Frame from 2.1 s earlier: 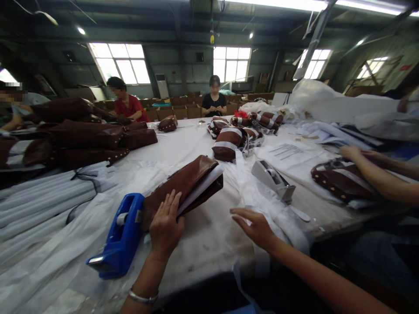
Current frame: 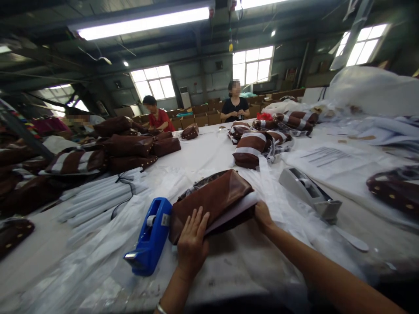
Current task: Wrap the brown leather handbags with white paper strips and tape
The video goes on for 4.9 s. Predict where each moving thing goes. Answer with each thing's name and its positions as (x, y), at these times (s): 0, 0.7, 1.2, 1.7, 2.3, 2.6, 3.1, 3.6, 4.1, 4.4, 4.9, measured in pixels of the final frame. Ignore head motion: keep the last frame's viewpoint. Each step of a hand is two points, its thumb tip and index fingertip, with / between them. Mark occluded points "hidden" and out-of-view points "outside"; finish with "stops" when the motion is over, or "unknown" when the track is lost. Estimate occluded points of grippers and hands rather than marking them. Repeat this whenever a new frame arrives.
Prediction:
brown leather handbag: (211, 203) (209, 215) (213, 217) stops
white paper strip: hidden hidden hidden hidden (222, 179) (226, 178) (244, 193) (236, 206) (235, 203) (236, 211) (237, 207)
left hand: (200, 234)/(208, 213) (225, 240)/(230, 224) (228, 237)/(231, 223) (224, 233)/(232, 221) (223, 236)/(230, 221) (224, 236)/(231, 221) (217, 238)/(231, 221) (218, 238)/(231, 220) (234, 238)/(246, 224) (235, 239)/(247, 226) (231, 239)/(246, 225)
right hand: (251, 195)/(243, 190) (235, 226)/(223, 218) (213, 187)/(215, 184) (216, 189)/(218, 186) (219, 178)/(222, 176) (220, 176)/(223, 174) (237, 196)/(233, 192) (255, 230)/(237, 226) (253, 212)/(240, 203) (231, 205)/(225, 194) (274, 263)/(262, 244)

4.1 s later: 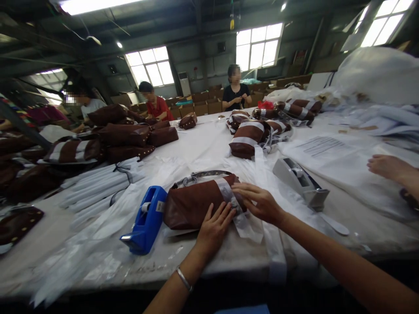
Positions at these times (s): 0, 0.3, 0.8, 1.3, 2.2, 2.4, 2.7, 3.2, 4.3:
brown leather handbag: (203, 202) (202, 202) (205, 202) (206, 202) (206, 201) (204, 198) (200, 189) (201, 188) (203, 196)
white paper strip: (226, 192) (227, 199) (228, 196) (229, 196) (229, 196) (226, 192) (222, 181) (221, 179) (223, 191)
left hand: (224, 224)/(235, 211) (225, 225)/(236, 213) (221, 224)/(236, 212) (220, 225)/(235, 211) (222, 222)/(235, 210) (219, 216)/(230, 204) (210, 199)/(224, 185) (210, 198)/(225, 183) (216, 216)/(229, 205)
right hand: (241, 200)/(229, 192) (223, 194)/(217, 183) (259, 245)/(249, 229) (260, 246)/(250, 247) (267, 254)/(266, 251) (267, 251)/(266, 242) (266, 268)/(256, 249) (236, 231)/(236, 223) (249, 257)/(235, 254)

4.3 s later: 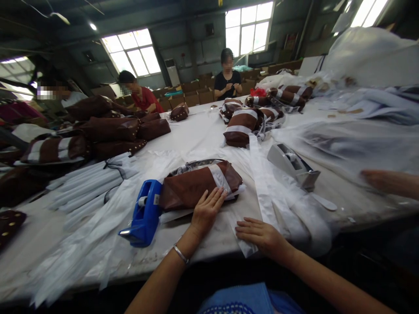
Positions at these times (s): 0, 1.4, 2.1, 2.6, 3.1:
right hand: (247, 238)/(234, 237) (216, 176)/(219, 174) (264, 161)/(263, 156) (297, 161)/(298, 166) (328, 180)/(324, 182)

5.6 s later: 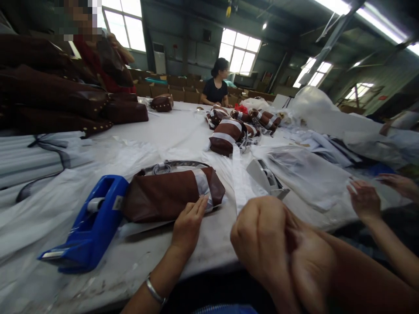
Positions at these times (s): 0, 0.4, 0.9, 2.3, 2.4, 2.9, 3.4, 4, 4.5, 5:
brown leather handbag: (173, 194) (175, 193) (177, 194) (180, 193) (180, 192) (181, 187) (180, 188) (176, 182) (176, 180) (176, 161)
white paper strip: (203, 187) (203, 188) (204, 188) (204, 190) (203, 188) (206, 180) (205, 181) (199, 172) (196, 169) (191, 148)
white paper strip: hidden hidden hidden hidden hidden hidden (245, 222) (218, 266) (200, 237) (176, 231)
left hand: (195, 213)/(207, 197) (197, 212)/(206, 198) (199, 211)/(207, 198) (151, 228)/(164, 207) (158, 229)/(164, 207) (159, 218)/(170, 198) (156, 220)/(168, 200) (152, 217)/(158, 197) (151, 216)/(154, 197) (146, 195)/(145, 179)
right hand: (268, 281)/(245, 272) (205, 186)/(207, 183) (199, 174)/(200, 169) (192, 219)/(187, 219) (189, 215)/(187, 213) (218, 229)/(212, 217) (244, 217)/(239, 217) (227, 224)/(223, 214) (210, 228)/(196, 222) (171, 223)/(170, 202)

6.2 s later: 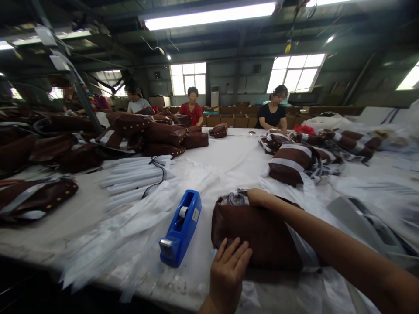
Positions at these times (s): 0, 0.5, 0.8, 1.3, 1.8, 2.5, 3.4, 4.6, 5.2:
brown leather handbag: (262, 234) (252, 226) (252, 227) (261, 230) (270, 241) (270, 242) (275, 240) stops
white paper strip: (303, 247) (288, 232) (289, 235) (296, 238) (309, 251) (311, 252) (309, 246) stops
white paper strip: (247, 292) (243, 246) (241, 225) (238, 197) (240, 194) (249, 210) (248, 241) (249, 245) (251, 247)
left hand: (241, 258)/(254, 251) (240, 258)/(251, 248) (241, 257)/(250, 248) (245, 261)/(256, 253) (248, 267)/(261, 260) (255, 277)/(265, 265) (240, 274)/(258, 260) (247, 275)/(258, 257) (243, 284)/(256, 273)
right hand: (240, 201)/(243, 200) (227, 207)/(224, 200) (219, 201)/(222, 198) (235, 204)/(234, 204) (236, 188)/(236, 182) (237, 185)/(232, 181) outside/(263, 309) outside outside/(270, 313)

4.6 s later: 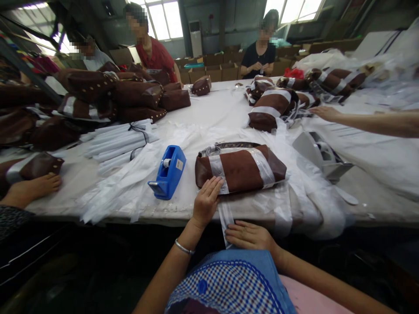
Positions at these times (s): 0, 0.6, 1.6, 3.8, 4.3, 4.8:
white paper strip: (219, 174) (217, 172) (218, 175) (219, 173) (219, 172) (216, 166)
left hand: (218, 194)/(224, 180) (215, 199)/(224, 191) (215, 189)/(217, 179) (210, 189)/(219, 175) (215, 188)/(221, 174) (214, 190)/(218, 175)
right hand: (236, 248)/(226, 240) (239, 202)/(222, 201) (215, 165)/(218, 163) unknown

